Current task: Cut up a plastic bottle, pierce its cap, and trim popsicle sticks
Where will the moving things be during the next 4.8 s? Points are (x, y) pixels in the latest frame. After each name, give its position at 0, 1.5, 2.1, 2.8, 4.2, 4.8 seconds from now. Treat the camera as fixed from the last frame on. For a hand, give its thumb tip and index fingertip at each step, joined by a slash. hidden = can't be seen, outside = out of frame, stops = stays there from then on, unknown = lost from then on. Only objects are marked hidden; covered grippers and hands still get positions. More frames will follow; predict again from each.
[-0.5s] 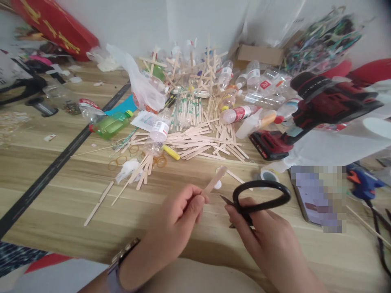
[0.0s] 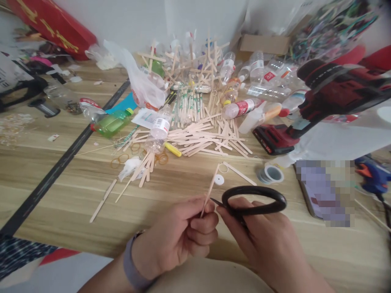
black-handled scissors: (241, 215) (245, 211) (245, 204) (242, 202) (238, 219) (236, 223)
wooden popsicle stick: (209, 193) (219, 195) (218, 190) (220, 188) (215, 206) (211, 216)
left hand: (213, 204)/(205, 214) (216, 188)/(211, 216) (216, 185)/(212, 210) (215, 187)/(211, 210) (219, 191)/(214, 219) (226, 212)/(214, 223)
right hand: (223, 208)/(226, 210) (227, 203)/(235, 222) (231, 196)/(236, 207) (228, 198)/(233, 202) (243, 208)/(233, 199) (238, 217)/(235, 214)

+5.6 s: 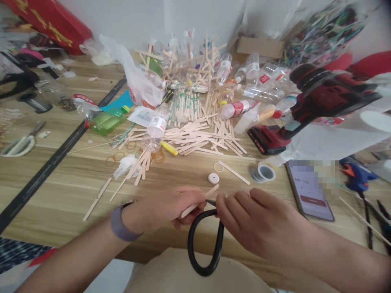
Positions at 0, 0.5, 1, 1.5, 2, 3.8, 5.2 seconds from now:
black-handled scissors: (222, 215) (236, 198) (230, 198) (226, 195) (225, 204) (223, 209) (237, 212)
wooden popsicle stick: (201, 200) (189, 175) (201, 185) (202, 186) (209, 190) (210, 186) (210, 192)
left hand: (206, 194)/(199, 212) (191, 171)/(192, 185) (199, 191)/(197, 203) (200, 193)/(199, 203) (201, 200)/(199, 215) (200, 202)/(204, 201) (202, 198)/(205, 204)
right hand: (230, 209)/(217, 198) (229, 199)/(233, 208) (215, 193)/(229, 211) (215, 195)/(232, 211) (224, 199)/(228, 209) (221, 198)/(220, 205) (220, 207)/(224, 219)

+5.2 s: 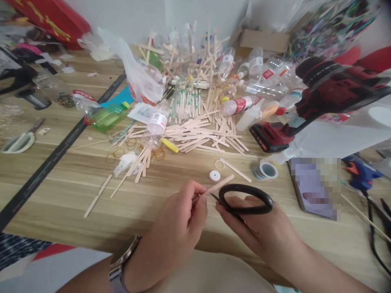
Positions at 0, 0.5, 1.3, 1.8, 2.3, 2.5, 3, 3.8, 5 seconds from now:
black-handled scissors: (238, 210) (238, 210) (229, 214) (227, 215) (234, 232) (243, 215) (235, 211) (230, 216) (246, 224)
left hand: (204, 195)/(206, 202) (203, 201)/(206, 208) (206, 198)/(208, 201) (212, 192)/(213, 207) (200, 186)/(205, 195) (205, 187)/(204, 201) (203, 193)/(205, 203) (203, 198)/(208, 204) (207, 195)/(207, 203)
right hand: (221, 205)/(225, 217) (224, 206)/(223, 216) (228, 202)/(219, 203) (239, 209)/(222, 194) (243, 221)/(223, 208) (226, 208)/(222, 209) (219, 202)/(223, 215) (226, 202)/(218, 204) (237, 209)/(223, 200)

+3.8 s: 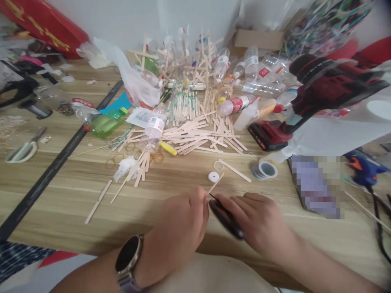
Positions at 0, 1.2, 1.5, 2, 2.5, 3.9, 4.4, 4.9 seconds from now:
black-handled scissors: (229, 218) (241, 225) (227, 226) (224, 222) (239, 214) (230, 221) (237, 213) (251, 211)
wooden popsicle stick: (211, 189) (212, 190) (210, 193) (213, 192) (212, 190) (212, 187) (212, 187) (200, 179)
left hand: (200, 201)/(206, 207) (203, 198)/(205, 207) (204, 199)/(204, 211) (202, 209)/(206, 215) (203, 207)/(211, 205) (203, 200)/(209, 202) (204, 202)/(211, 203) (194, 181)/(196, 187)
right hand: (223, 205)/(216, 206) (232, 212)/(220, 203) (235, 215)/(219, 201) (240, 216)/(221, 201) (221, 206)/(220, 217) (219, 203)/(215, 204) (217, 201)/(218, 218) (233, 207)/(239, 221)

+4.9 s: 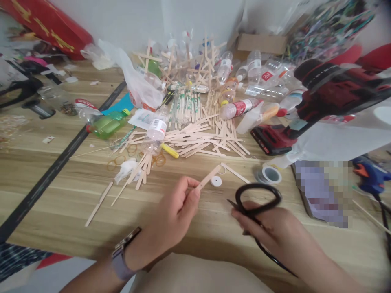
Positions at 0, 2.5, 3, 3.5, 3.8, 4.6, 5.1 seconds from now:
black-handled scissors: (255, 219) (253, 210) stops
wooden popsicle stick: (203, 184) hidden (254, 197) (360, 199) (282, 202) (236, 196) (235, 194)
long thin bamboo skewer: (105, 147) hidden (180, 172) (251, 176) (216, 208) (167, 233) (168, 231)
left hand: (197, 186)/(198, 191) (135, 117)/(136, 117) (237, 202)/(235, 198) (144, 151)/(153, 148) (193, 205)/(205, 193) (196, 218)/(210, 211) (197, 216)/(211, 211)

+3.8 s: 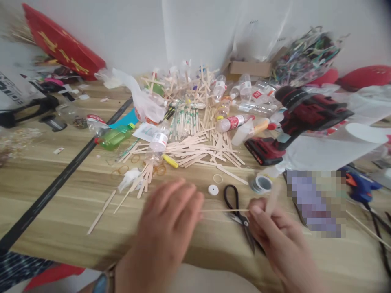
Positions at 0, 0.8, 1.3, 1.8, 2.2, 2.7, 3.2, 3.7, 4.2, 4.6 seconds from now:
wooden popsicle stick: (270, 207) (230, 203) (230, 201) (228, 205) (228, 213) (222, 224) (225, 224) (225, 225) (223, 229) (223, 230)
long thin bamboo skewer: (211, 211) (171, 231) (173, 226) (179, 230) (187, 238) (193, 247) (193, 246) (177, 247) (176, 250) (180, 251)
left hand: (190, 208)/(201, 197) (194, 223)/(207, 217) (194, 221)/(208, 218) (205, 223)/(209, 237) (212, 226)/(210, 247) (218, 229)/(216, 251) (218, 231)/(215, 253) (206, 238)/(216, 251) (207, 245)/(212, 263) (218, 238)/(207, 264)
right hand: (251, 206)/(250, 218) (227, 208)/(213, 200) (227, 208)/(215, 203) (230, 217)/(216, 203) (233, 222)/(217, 207) (233, 235)/(216, 211) (226, 236)/(215, 214) (232, 238)/(221, 240) (228, 243)/(218, 245) (227, 242)/(213, 230)

